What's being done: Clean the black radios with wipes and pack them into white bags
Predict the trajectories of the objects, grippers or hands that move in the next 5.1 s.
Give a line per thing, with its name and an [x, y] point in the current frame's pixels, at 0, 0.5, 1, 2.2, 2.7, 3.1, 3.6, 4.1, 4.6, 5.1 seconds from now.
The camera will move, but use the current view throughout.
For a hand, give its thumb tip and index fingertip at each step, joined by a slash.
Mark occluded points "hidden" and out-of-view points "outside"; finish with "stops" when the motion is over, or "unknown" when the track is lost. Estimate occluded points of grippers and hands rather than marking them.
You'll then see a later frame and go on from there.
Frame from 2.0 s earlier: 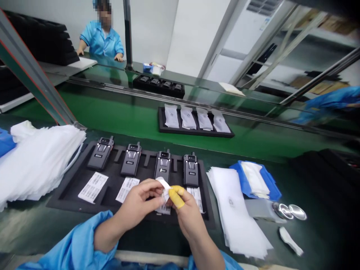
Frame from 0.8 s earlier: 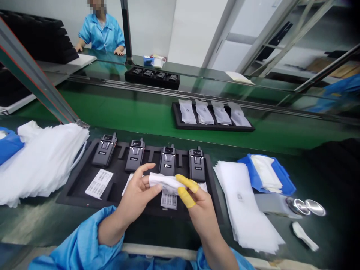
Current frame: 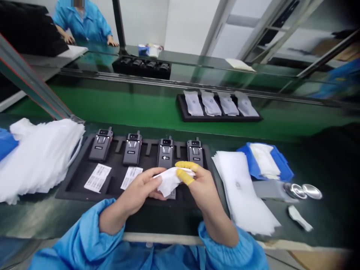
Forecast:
white cleaning wipe: [170, 180] [173, 184] [171, 182] [293, 181] [281, 174] [217, 173] [203, 175] [204, 176] [206, 175] [200, 173]
black radio: [195, 154] [195, 154] [195, 154] [200, 148] [196, 159] [193, 183] stops
left hand: [165, 178]/[168, 172] [167, 184]/[164, 199] [167, 174]/[173, 177] [213, 152]/[200, 128] [197, 169]/[193, 137] [185, 194]/[203, 175] [188, 192]/[203, 173] [193, 192]/[203, 174] stops
right hand: [176, 170]/[175, 166] [179, 177]/[177, 172] [172, 193]/[170, 192] [314, 202]/[297, 197] [294, 190]/[282, 178] [236, 184]/[219, 171] [218, 186]/[200, 181] [223, 189]/[205, 185] [225, 187]/[206, 182] [219, 185]/[202, 182]

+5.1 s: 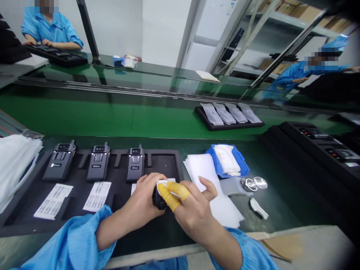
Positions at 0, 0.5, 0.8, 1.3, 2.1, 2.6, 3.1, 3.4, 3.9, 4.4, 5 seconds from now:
white cleaning wipe: [161, 185] [174, 182] [170, 182] [163, 184] [175, 185] [163, 186] [169, 196] [173, 198] [181, 191] [180, 190] [165, 195]
right hand: [177, 195]/[164, 193] [191, 191]/[174, 187] [190, 192]/[171, 188] [181, 196]/[168, 195] [188, 199]/[178, 205] [183, 200]/[166, 196] [183, 212]/[171, 211] [185, 215]/[177, 219] [193, 209]/[188, 215] [193, 204]/[182, 202] [185, 201]/[164, 195]

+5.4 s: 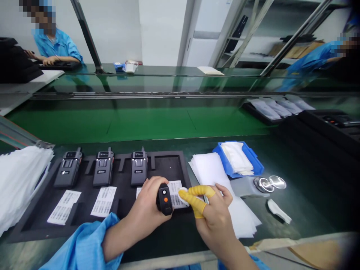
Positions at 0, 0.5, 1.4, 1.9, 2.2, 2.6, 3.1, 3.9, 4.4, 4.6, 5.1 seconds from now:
white cleaning wipe: [183, 194] [184, 190] [276, 176] [215, 179] [165, 183] [134, 193] [136, 192] [137, 190] [143, 186] [129, 192] [133, 200]
black radio: [164, 199] [170, 161] [168, 164] stops
black radio: [139, 167] [139, 167] [149, 163] [129, 176] [128, 204] [126, 205] [126, 201] [126, 200] [126, 200] [125, 204] [127, 205]
left hand: [166, 206]/[170, 187] [177, 162]/[165, 141] [153, 156]/[138, 137] [137, 185]/[130, 156] [130, 215]/[140, 186] [133, 213]/[141, 188] [138, 211]/[140, 185] [137, 209]/[138, 186] [135, 209]/[138, 186] [137, 210]/[139, 189] [137, 214]/[141, 189]
right hand: [201, 204]/[180, 194] [196, 204]/[185, 196] [288, 196]/[276, 186] unknown

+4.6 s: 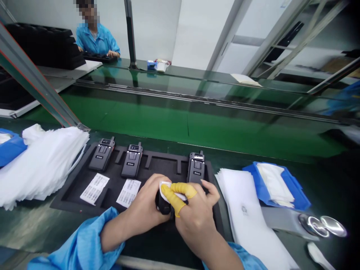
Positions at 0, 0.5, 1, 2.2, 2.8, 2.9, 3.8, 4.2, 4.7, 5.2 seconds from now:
white cleaning wipe: [165, 189] [168, 198] [181, 189] [179, 184] [169, 188] [170, 191] [184, 198] [173, 201] [184, 191] [176, 192]
right hand: [184, 197]/[165, 192] [188, 205]/[169, 205] [199, 199]/[181, 193] [192, 197]/[180, 188] [183, 203]/[169, 195] [184, 205]/[169, 197] [194, 211]/[186, 207] [190, 211]/[173, 201] [200, 203]/[183, 196] [194, 206]/[178, 203]

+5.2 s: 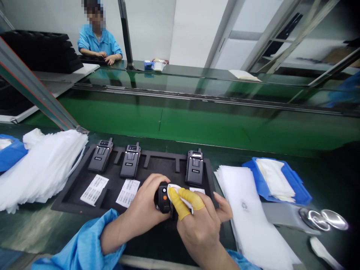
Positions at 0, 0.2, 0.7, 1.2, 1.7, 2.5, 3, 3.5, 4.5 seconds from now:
white cleaning wipe: [173, 191] [178, 193] [177, 190] [171, 191] [178, 191] [186, 195] [188, 192] [187, 194] [149, 186]
black radio: [163, 197] [163, 197] [162, 197] [163, 198] [162, 196] [161, 188] [164, 166] [162, 163] [162, 163]
black radio: [130, 161] [130, 161] [130, 161] [130, 161] [130, 161] [130, 161] [130, 161] [129, 164] [131, 196]
left hand: [164, 207]/[170, 185] [163, 206]/[169, 184] [162, 206]/[169, 184] [164, 207]/[170, 185] [163, 206]/[169, 184] [166, 196]/[164, 164] [173, 156]/[161, 138] [141, 162]/[127, 141] [139, 201]/[147, 179]
right hand: [190, 204]/[175, 202] [193, 203]/[178, 199] [192, 202]/[177, 195] [187, 203]/[172, 197] [192, 202]/[178, 194] [198, 208]/[187, 205] [199, 204]/[191, 203] [199, 208]/[191, 206] [163, 195]/[148, 189]

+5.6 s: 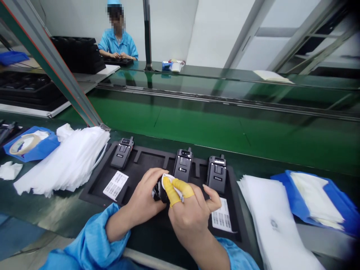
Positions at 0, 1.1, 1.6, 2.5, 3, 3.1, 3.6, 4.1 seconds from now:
white cleaning wipe: [167, 181] [180, 179] [176, 183] [179, 181] [160, 180] [163, 179] [180, 175] [175, 183]
right hand: [183, 195]/[168, 190] [193, 190]/[181, 184] [188, 195]/[177, 189] [189, 193]/[181, 191] [179, 191]/[164, 186] [178, 191]/[164, 186] [190, 188]/[178, 180] [188, 195]/[176, 191]

